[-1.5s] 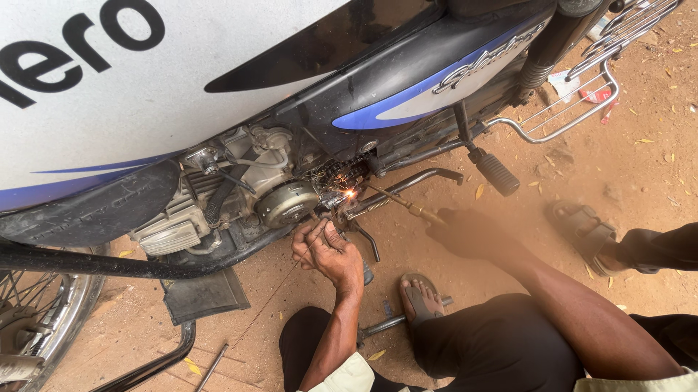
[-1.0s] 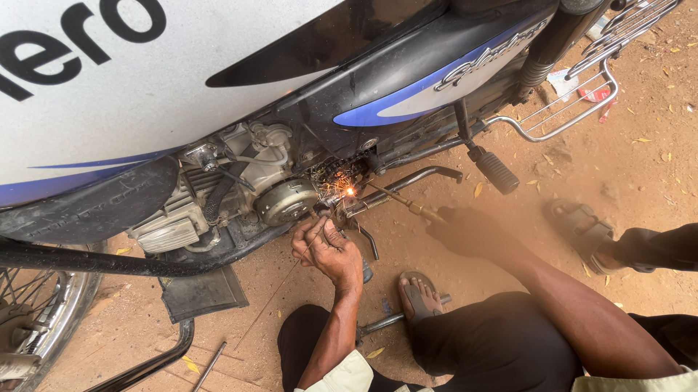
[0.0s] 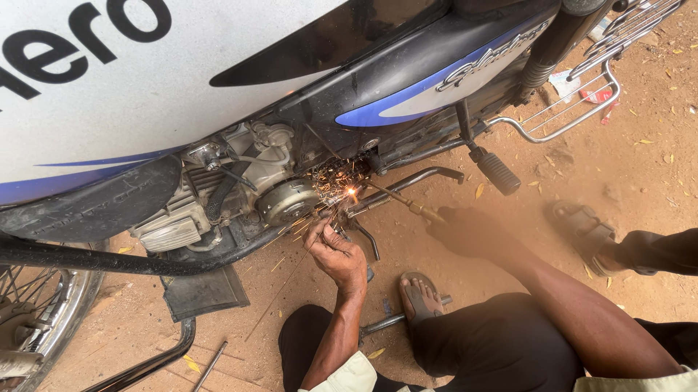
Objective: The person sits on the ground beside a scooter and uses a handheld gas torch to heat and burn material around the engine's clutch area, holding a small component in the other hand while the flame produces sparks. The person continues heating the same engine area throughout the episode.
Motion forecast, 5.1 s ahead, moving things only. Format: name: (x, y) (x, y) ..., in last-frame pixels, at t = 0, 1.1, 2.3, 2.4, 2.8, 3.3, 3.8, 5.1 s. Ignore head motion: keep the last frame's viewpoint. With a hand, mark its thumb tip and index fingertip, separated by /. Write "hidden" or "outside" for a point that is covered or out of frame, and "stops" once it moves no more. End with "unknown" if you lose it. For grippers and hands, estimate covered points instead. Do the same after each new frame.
right hand: (432, 227)/(423, 214) (433, 228)/(424, 215) (433, 228)/(426, 217) (433, 228)/(425, 216) (432, 226)/(435, 221) (432, 228)/(422, 213) stops

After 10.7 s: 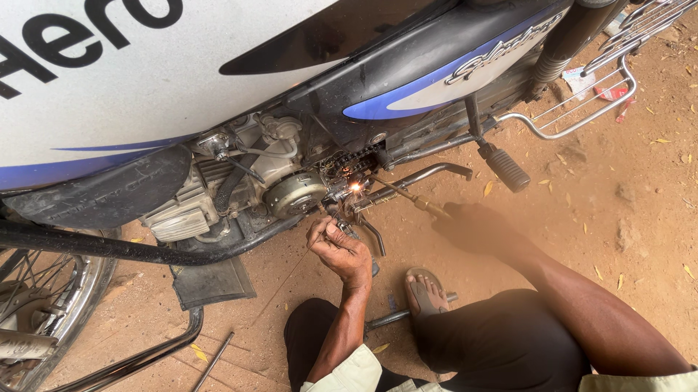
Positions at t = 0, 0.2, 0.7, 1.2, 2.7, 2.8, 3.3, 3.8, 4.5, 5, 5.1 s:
thin filler rod: (303, 257) (305, 257) (308, 257) (308, 259) (307, 258) (307, 256) (307, 256) (307, 254) (303, 253) (290, 264) (291, 263)
left hand: (334, 225)/(326, 221) (334, 226)/(327, 222) (334, 227)/(327, 221) (335, 227)/(328, 222) (334, 226)/(328, 221) (334, 225)/(329, 220) (335, 225)/(328, 219) (335, 224)/(328, 219) (324, 234)/(313, 234) (308, 248)/(294, 247) (308, 248)/(297, 246)
right hand: (439, 224)/(422, 206) (440, 225)/(423, 207) (438, 225)/(422, 206) (440, 226)/(425, 206) (437, 224)/(436, 214) (439, 224)/(432, 212) (438, 225)/(420, 204) (437, 224)/(425, 208) (438, 222)/(433, 213) (436, 225)/(443, 221) (436, 226)/(444, 222)

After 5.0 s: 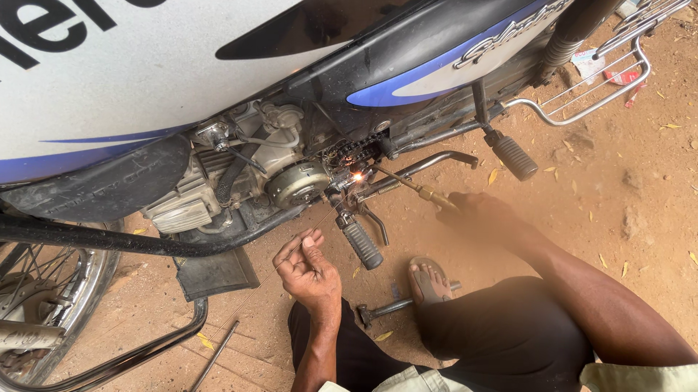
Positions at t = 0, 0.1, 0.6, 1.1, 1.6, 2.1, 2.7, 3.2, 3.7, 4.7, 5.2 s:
left hand: (312, 239)/(298, 239) (312, 239)/(301, 238) (317, 234)/(308, 231) (317, 231)/(309, 227) stops

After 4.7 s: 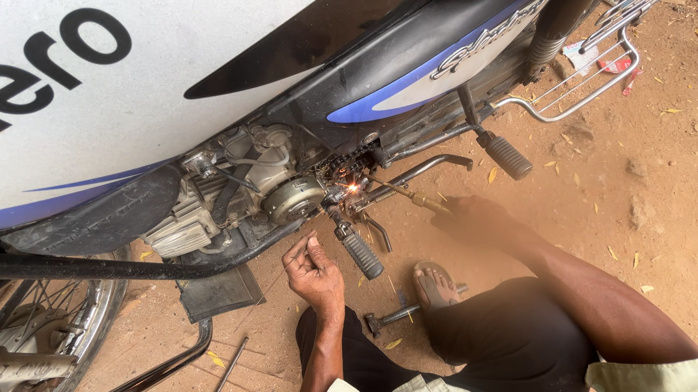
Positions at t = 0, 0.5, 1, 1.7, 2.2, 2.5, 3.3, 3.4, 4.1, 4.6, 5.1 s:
right hand: (437, 221)/(446, 220) (436, 220)/(446, 217) (438, 222)/(446, 220) (438, 222)/(445, 215) (437, 223)/(444, 216) (437, 224)/(445, 216) (436, 222)/(446, 217) (438, 223)/(446, 217) (436, 223)/(444, 214) (445, 236)/(439, 227) (435, 223)/(440, 215)

